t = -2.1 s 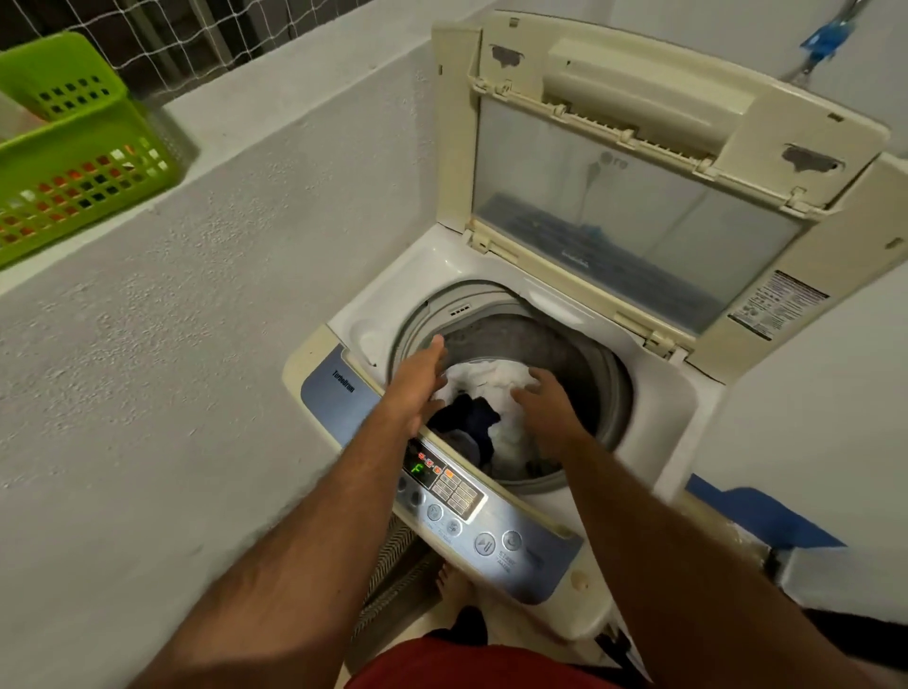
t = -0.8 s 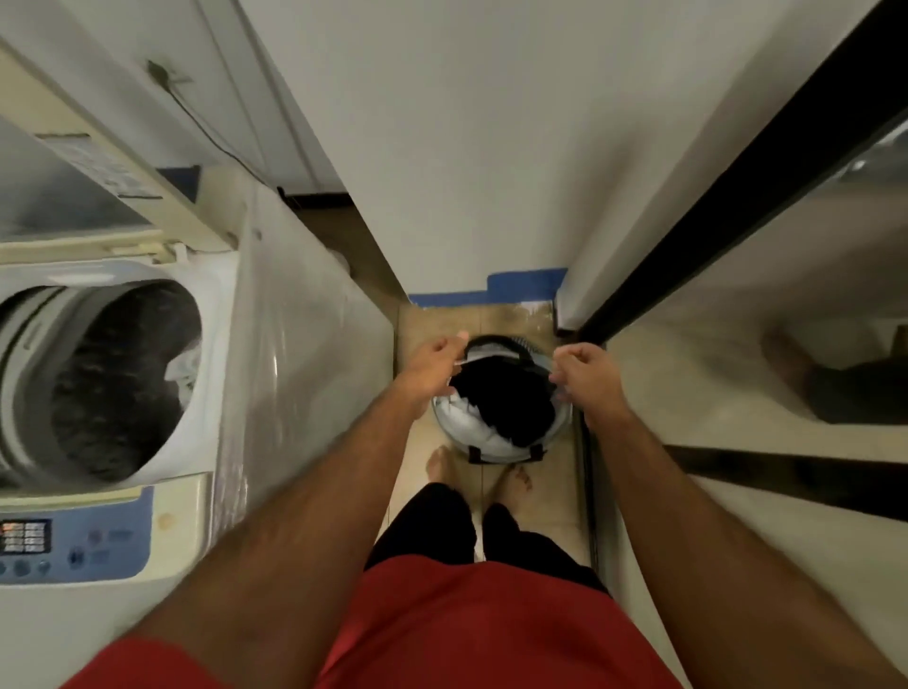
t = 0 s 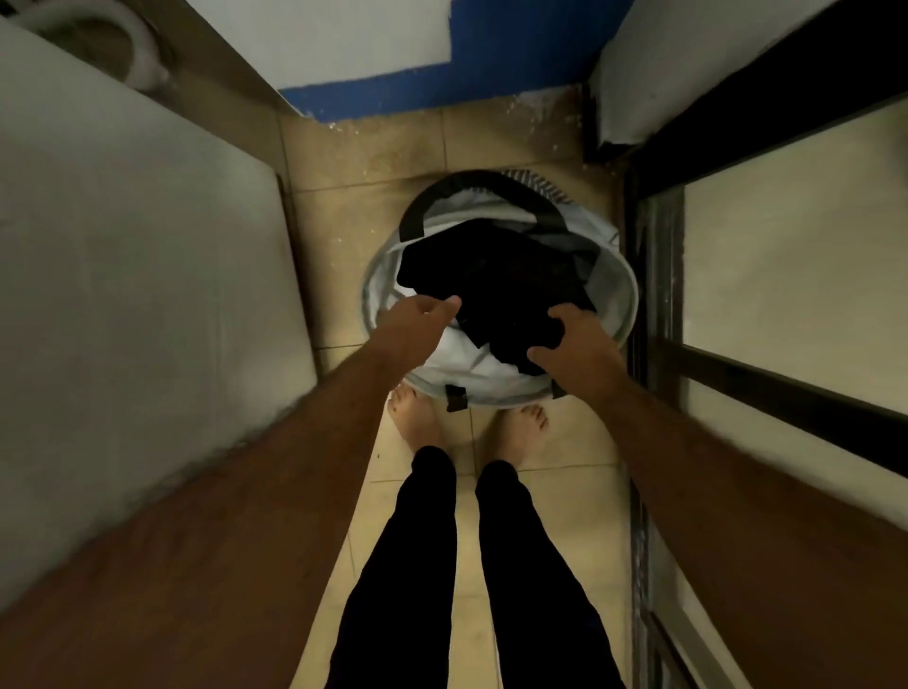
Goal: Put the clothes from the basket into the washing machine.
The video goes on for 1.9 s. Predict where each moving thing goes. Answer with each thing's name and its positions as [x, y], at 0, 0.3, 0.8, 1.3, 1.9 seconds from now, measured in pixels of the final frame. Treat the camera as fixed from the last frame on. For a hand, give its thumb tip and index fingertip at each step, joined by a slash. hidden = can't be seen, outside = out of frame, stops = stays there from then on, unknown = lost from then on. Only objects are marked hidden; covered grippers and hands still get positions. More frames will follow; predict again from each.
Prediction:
bundle of black clothes: [497, 284] [497, 284] [462, 308] [519, 333] [816, 324]
left hand: [458, 293]/[452, 308] [461, 303]/[459, 315] [488, 300]/[486, 333] [515, 379]/[537, 377] unknown
right hand: [530, 349]/[554, 310] [509, 319]/[565, 266] [508, 362]/[510, 368] [567, 423]/[598, 303] unknown

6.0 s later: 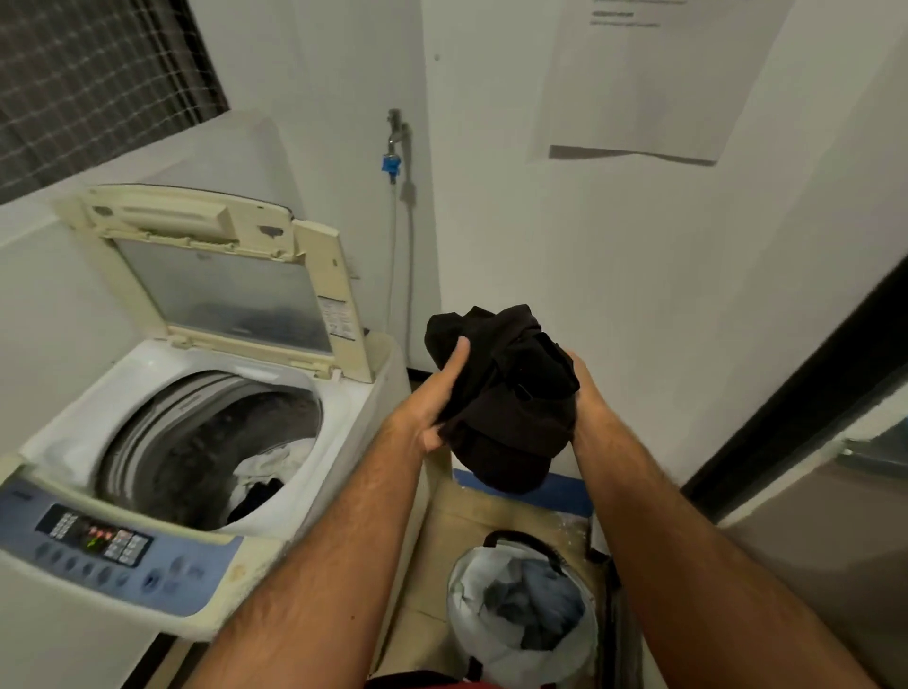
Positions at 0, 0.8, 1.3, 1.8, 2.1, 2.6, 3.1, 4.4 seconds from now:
bundle of black clothes: [504, 398] [236, 401] [247, 454] [265, 481] [265, 481] [265, 481] [265, 481] hidden
left hand: [476, 336]/[503, 365] [168, 373]/[185, 378] [193, 423]/[201, 438] [207, 417]/[217, 429] [220, 411]/[226, 417] [376, 410]/[384, 410] [498, 520]/[493, 529] [510, 599]/[510, 598]
right hand: [537, 363]/[535, 371] [209, 366]/[244, 377] [213, 394]/[218, 415] [258, 416]/[283, 400] [268, 407]/[287, 402] [436, 435]/[436, 439] [594, 559]/[596, 567] [549, 604]/[571, 579]

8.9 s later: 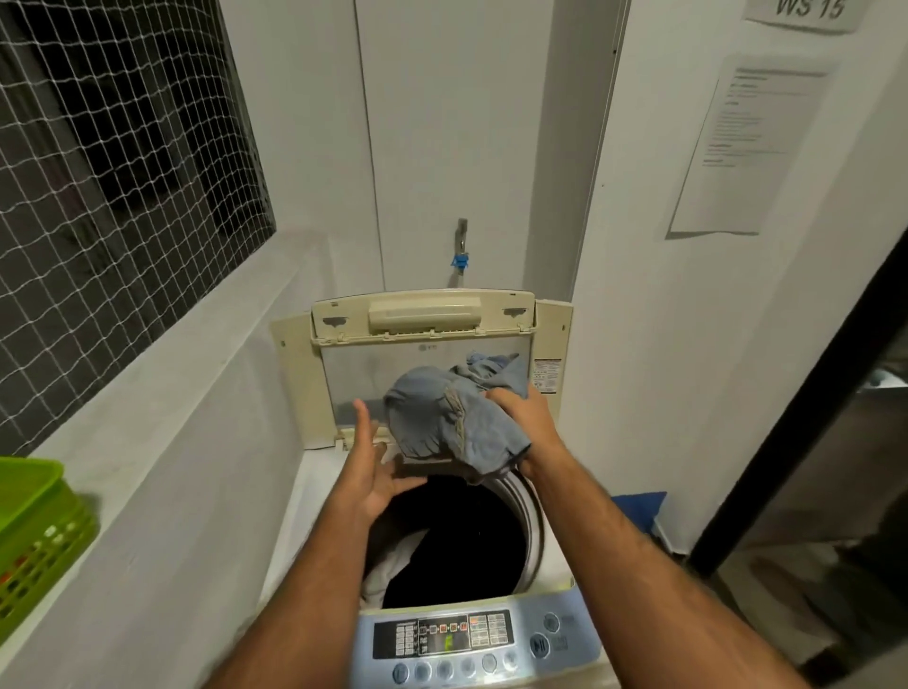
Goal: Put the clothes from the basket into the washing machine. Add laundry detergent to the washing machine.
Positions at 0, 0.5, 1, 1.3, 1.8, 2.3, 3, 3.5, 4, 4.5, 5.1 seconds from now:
blue-grey garment: [454, 412] [453, 450] [461, 519] [453, 564] [423, 556] [425, 564] stops
left hand: [360, 403]/[392, 417] [400, 435]/[424, 431] [408, 497]/[413, 507] [399, 513]/[398, 533] [375, 504]/[372, 519] [366, 510]/[356, 504] [382, 517]/[370, 506] [380, 477]/[381, 482] [397, 455]/[402, 473] [405, 447]/[412, 455] [406, 452]/[416, 457]
right hand: [484, 400]/[490, 401] [481, 403]/[476, 409] [473, 480]/[468, 490] [459, 519]/[467, 531] [421, 508]/[437, 514] [461, 504]/[482, 498] [490, 521]/[500, 513] [492, 466]/[488, 472] [465, 444]/[462, 459] [462, 443]/[455, 453] [462, 447]/[456, 460]

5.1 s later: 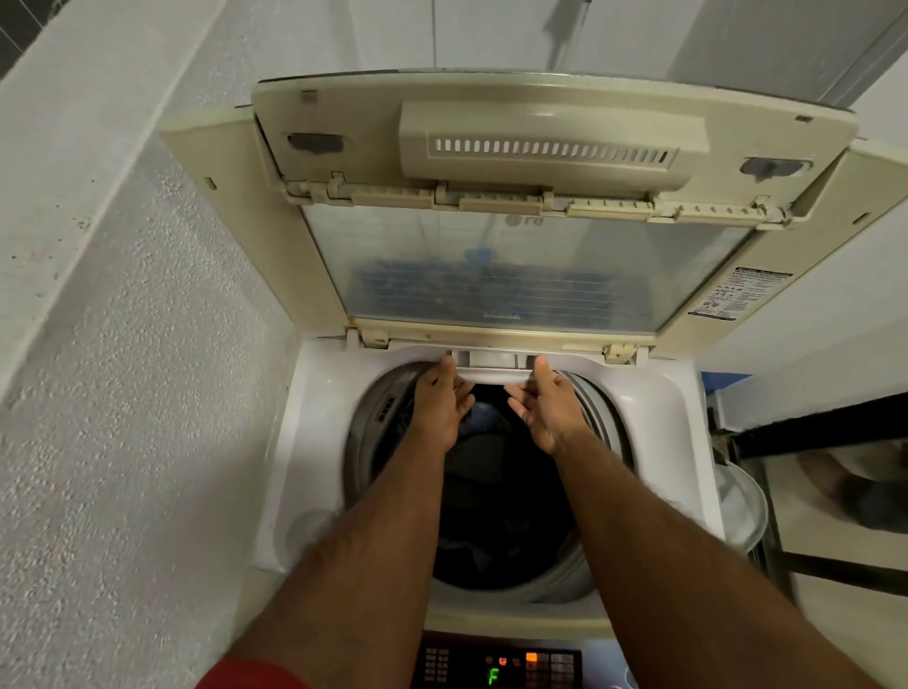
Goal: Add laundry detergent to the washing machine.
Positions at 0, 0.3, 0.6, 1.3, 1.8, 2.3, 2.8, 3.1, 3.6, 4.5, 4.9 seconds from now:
white detergent drawer: [494, 365] [495, 368] [493, 369] [494, 381] [499, 390] [499, 390] [499, 390] hidden hidden hidden hidden
left hand: [452, 358]/[466, 365] [456, 378]/[452, 358] [457, 391]/[460, 357] [465, 431]/[456, 385] [462, 448]/[444, 390] [326, 564]/[282, 473] unknown
right hand: [537, 359]/[523, 372] [528, 391]/[538, 365] [533, 392]/[527, 367] [524, 432]/[525, 399] [521, 448]/[530, 408] [364, 468]/[361, 458] outside unknown

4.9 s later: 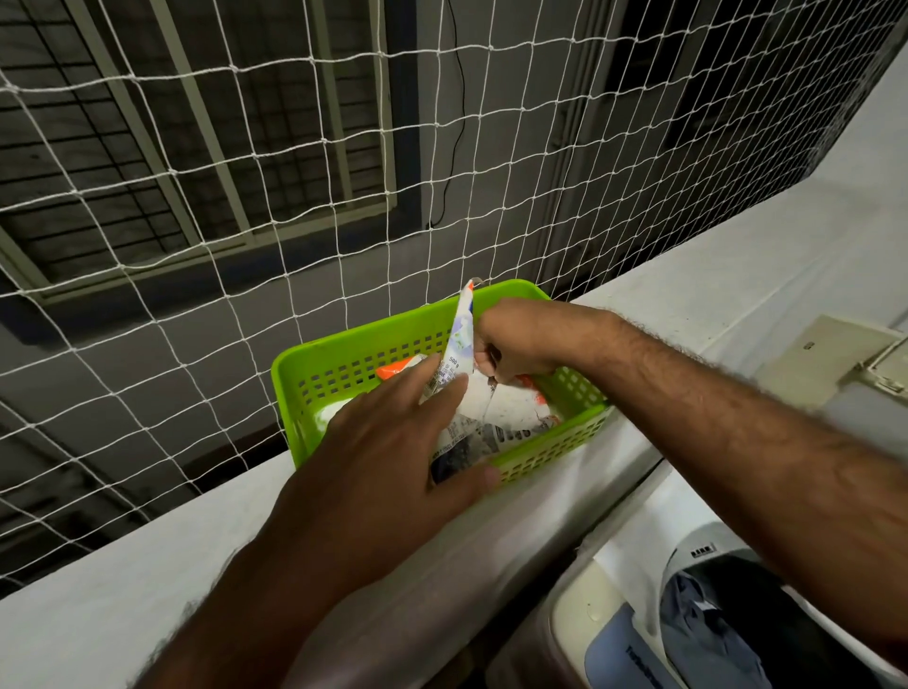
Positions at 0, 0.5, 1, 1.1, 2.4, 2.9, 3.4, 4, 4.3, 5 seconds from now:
small white plastic spoon: [491, 386] [492, 388] [483, 380] [478, 376] [489, 348] [479, 368] [507, 358] [769, 329] outside outside
left hand: [499, 473]/[472, 356] [497, 474]/[467, 356] [497, 479]/[467, 347] [496, 481]/[466, 348] [495, 480]/[462, 343] [494, 479]/[465, 345] [526, 480]/[466, 319] [790, 481]/[713, 305] outside/[898, 410] [896, 667]/[888, 582]
right hand: [522, 374]/[501, 378] [528, 375]/[506, 377] [497, 361]/[482, 349] [484, 367]/[477, 359] [503, 306]/[505, 314] [488, 340]/[487, 342] [548, 302]/[544, 309] [807, 290]/[803, 291] outside outside

